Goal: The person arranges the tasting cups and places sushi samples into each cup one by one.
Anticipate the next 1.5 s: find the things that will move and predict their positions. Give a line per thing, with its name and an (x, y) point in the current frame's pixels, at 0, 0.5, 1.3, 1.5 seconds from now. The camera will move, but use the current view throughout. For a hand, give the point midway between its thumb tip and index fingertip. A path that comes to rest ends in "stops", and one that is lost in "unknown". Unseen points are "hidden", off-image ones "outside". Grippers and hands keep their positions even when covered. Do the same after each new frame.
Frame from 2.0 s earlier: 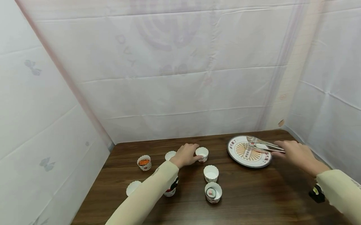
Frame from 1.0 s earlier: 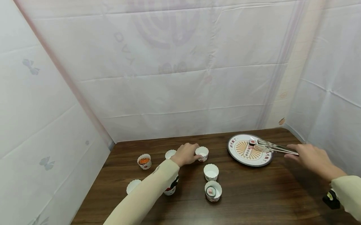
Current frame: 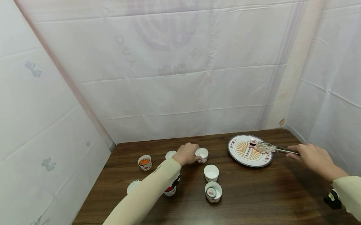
metal tongs: (276, 149) (276, 147) (263, 140) (257, 139)
pink shrimp sushi: (259, 149) (259, 147) (245, 140) (236, 139)
right hand: (283, 152) (283, 150) (268, 142) (262, 142)

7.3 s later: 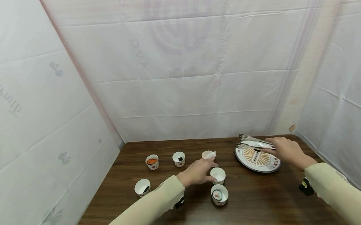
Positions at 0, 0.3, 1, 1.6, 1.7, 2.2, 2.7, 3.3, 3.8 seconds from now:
metal tongs: (258, 143) (261, 143) (267, 146) (272, 148) (272, 149) (273, 150) (274, 150) (273, 148) (271, 145)
small sushi roll with red center: (258, 149) (258, 149) (258, 149) (258, 149) (258, 149) (258, 148) (258, 147) (258, 146) (255, 140)
right hand: (260, 146) (263, 147) (269, 150) (276, 153) (277, 153) (279, 155) (279, 155) (279, 152) (276, 148)

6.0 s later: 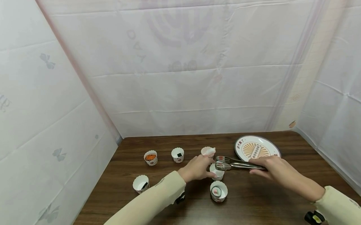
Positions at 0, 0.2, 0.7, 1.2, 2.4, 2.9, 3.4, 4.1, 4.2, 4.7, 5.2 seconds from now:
metal tongs: (239, 164) (239, 165) (239, 163) (241, 163) (274, 154) (278, 157) (281, 158) (283, 161) stops
small sushi roll with red center: (221, 161) (220, 161) (217, 174) stops
left hand: (212, 171) (212, 171) (212, 171) (213, 171) (212, 172) (212, 171) (212, 172) (212, 172) (212, 172) (211, 167) (196, 153)
right hand: (245, 168) (245, 168) (244, 168) (247, 167) (276, 160) (281, 162) (285, 165) (290, 169) stops

